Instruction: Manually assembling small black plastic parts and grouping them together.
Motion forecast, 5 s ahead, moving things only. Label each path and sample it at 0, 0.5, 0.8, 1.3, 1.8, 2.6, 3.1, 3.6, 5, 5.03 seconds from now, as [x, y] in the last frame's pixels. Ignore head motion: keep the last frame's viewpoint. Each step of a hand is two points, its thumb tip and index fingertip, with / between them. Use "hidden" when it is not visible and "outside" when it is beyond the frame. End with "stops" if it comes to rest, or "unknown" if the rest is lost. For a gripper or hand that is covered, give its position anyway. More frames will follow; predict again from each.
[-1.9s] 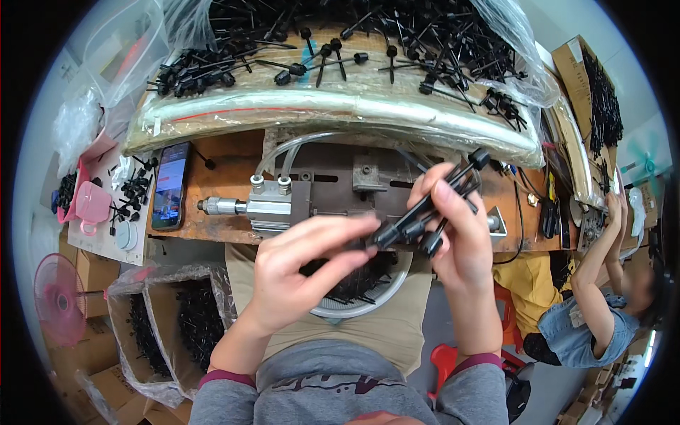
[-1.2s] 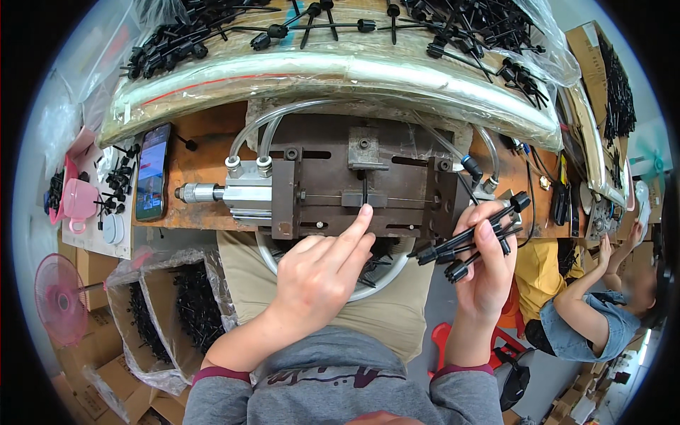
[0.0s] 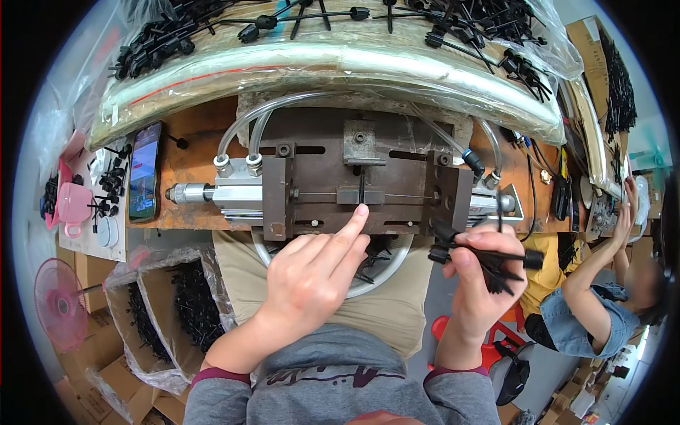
bunch of black plastic pins: [483, 258] [459, 253] [431, 247] [475, 264] [448, 265] [473, 254] [456, 270] [399, 268] hidden hidden
black plastic pin: [361, 191] [361, 207] hidden hidden hidden hidden hidden hidden hidden hidden
black plastic pin: hidden [431, 302] [396, 305] [364, 191] [360, 187] hidden hidden hidden hidden hidden
black plastic pin: hidden hidden hidden hidden hidden [363, 225] [361, 188] [361, 207] hidden hidden
left hand: [356, 259]/[357, 241] [385, 310]/[388, 270] [387, 345]/[384, 302] [357, 257]/[359, 239] [362, 261]/[364, 238] [355, 295]/[359, 270] [358, 254]/[360, 234] [384, 317]/[374, 278] [371, 310]/[393, 290] [368, 313]/[390, 292]
right hand: [446, 253]/[470, 238] [424, 265]/[430, 252] [393, 254]/[387, 255] [449, 260]/[478, 243] [477, 259]/[456, 241] [474, 256]/[473, 225] [434, 264]/[444, 246] [375, 293]/[372, 263] [415, 261]/[400, 239] [418, 260]/[402, 238]

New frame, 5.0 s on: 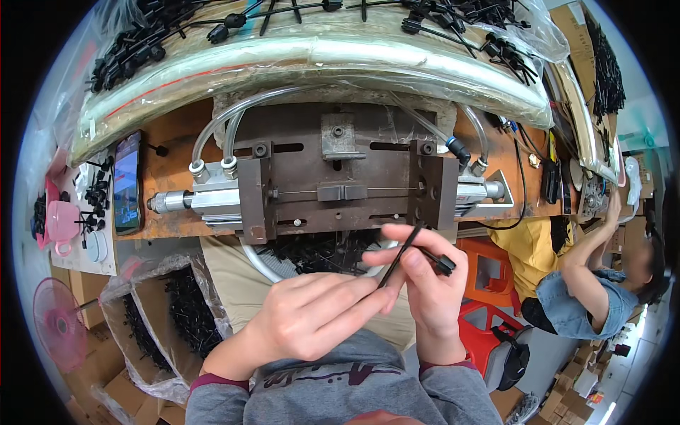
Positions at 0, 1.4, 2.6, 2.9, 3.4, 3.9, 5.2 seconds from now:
black plastic pin: [398, 258] [346, 180] hidden hidden hidden hidden hidden
black plastic pin: [427, 256] [414, 240] [344, 207] hidden hidden hidden hidden
small bunch of black plastic pins: hidden hidden hidden [412, 7] outside outside [451, 240]
left hand: [358, 311]/[379, 289] [343, 250]/[347, 228] [339, 321]/[334, 303] [340, 323]/[337, 304] [340, 322]/[336, 305] [342, 325]/[336, 302] [319, 283]/[321, 258]
right hand: [405, 254]/[388, 232] [371, 289]/[391, 262] [461, 67]/[467, 26] [426, 33]/outside [394, 18]/[374, 5] [365, 7]/outside [426, 246]/[421, 226]

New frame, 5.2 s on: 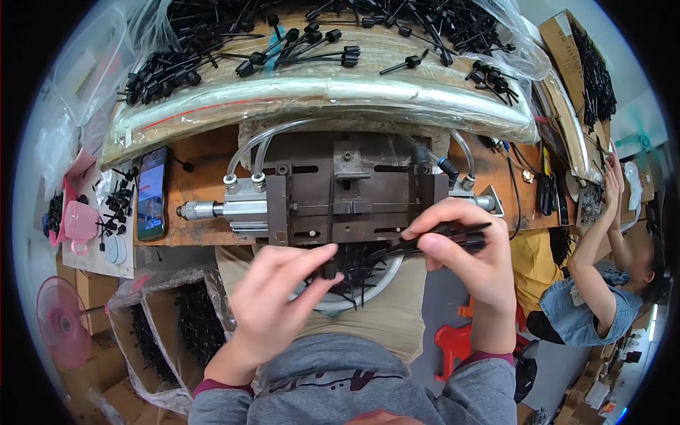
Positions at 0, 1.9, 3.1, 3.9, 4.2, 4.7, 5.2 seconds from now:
small bunch of black plastic pins: [441, 239] [457, 254] hidden hidden hidden hidden hidden
left hand: [330, 283]/[333, 258] [350, 263]/[352, 245] [338, 314]/[341, 294] unknown
right hand: [420, 244]/[415, 229] [429, 261]/[460, 241] [402, 53]/[391, 32] [375, 63]/[362, 39] outside outside [433, 56]/[422, 47]

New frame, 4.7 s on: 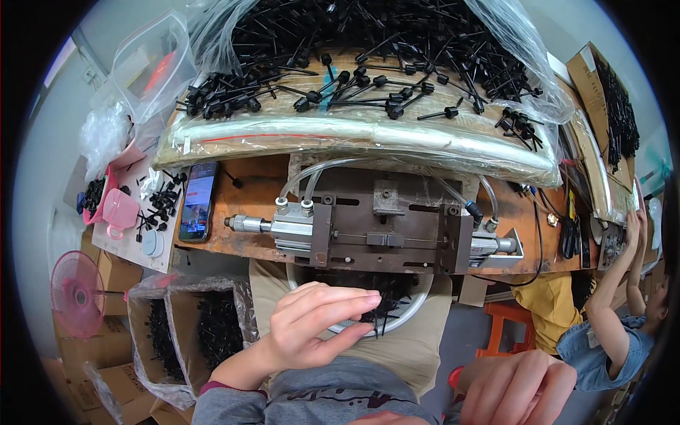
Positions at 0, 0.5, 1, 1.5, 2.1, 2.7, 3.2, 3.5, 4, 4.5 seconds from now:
left hand: [369, 325]/[373, 299] [364, 330]/[373, 314] [355, 325]/[372, 313] [362, 322]/[378, 313] [394, 319]/[417, 313] [413, 344]/[420, 325] [390, 338]/[394, 322] [387, 330]/[396, 320] [380, 328]/[388, 316] [382, 333]/[394, 321]
right hand: outside [467, 103]/[458, 95] [430, 110]/[423, 103] [446, 137]/[453, 134] [408, 312]/[417, 305] [434, 313]/[434, 303] [420, 306]/[415, 301] [425, 305]/[423, 297] [418, 307]/[417, 299] [428, 298]/[419, 293]

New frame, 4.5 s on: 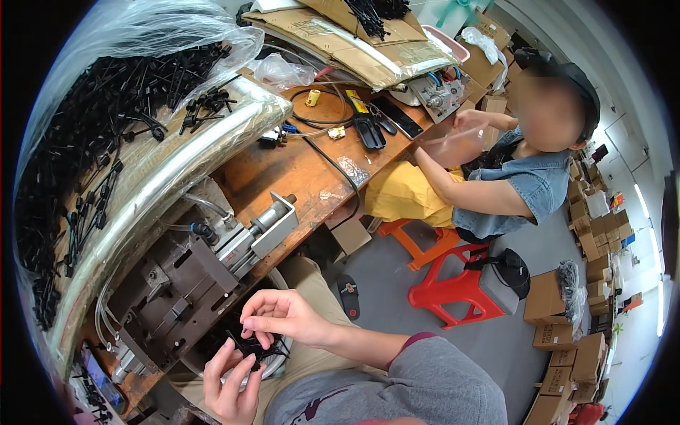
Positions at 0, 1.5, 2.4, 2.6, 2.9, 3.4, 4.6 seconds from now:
black plastic pin: [253, 348] [266, 353] [269, 354] [269, 353] [269, 354] [265, 352] [259, 358]
left hand: [260, 368]/[248, 358] [277, 375]/[265, 364] [279, 377]/[268, 367] [279, 377]/[268, 366] [280, 378]/[267, 367] [280, 378]/[267, 364] [272, 381]/[258, 368]
right hand: [250, 320]/[244, 321] [257, 301]/[253, 315] [254, 317]/[252, 326] [253, 320]/[252, 327] [252, 322]/[251, 328] [251, 323]/[248, 321] [246, 322]/[243, 328]

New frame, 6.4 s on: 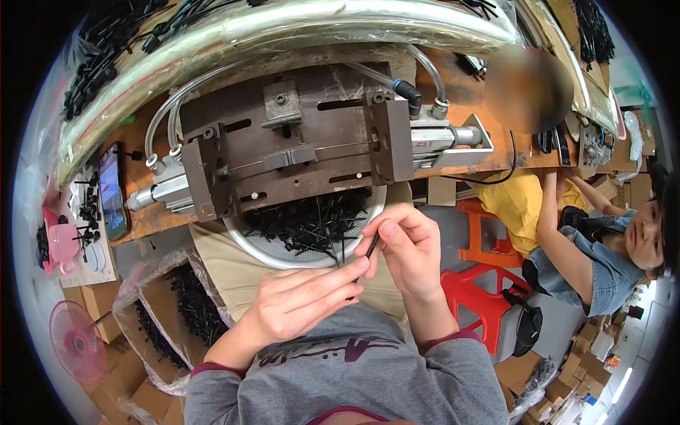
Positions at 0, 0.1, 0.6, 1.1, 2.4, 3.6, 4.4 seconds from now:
black plastic pin: [368, 255] [365, 255] [356, 257] [349, 246] [292, 147] hidden hidden
left hand: [348, 298]/[352, 284] [347, 299]/[350, 284] [343, 301]/[343, 285] [335, 294]/[335, 278] [300, 214]/[296, 197] [285, 229]/[278, 205] [308, 260]/[308, 243]
right hand: [385, 224]/[367, 230] [382, 226]/[366, 230] [369, 226]/[356, 233] [346, 247]/[343, 250] [356, 240]/[354, 234] [314, 265]/[308, 257] [320, 270]/[318, 262]

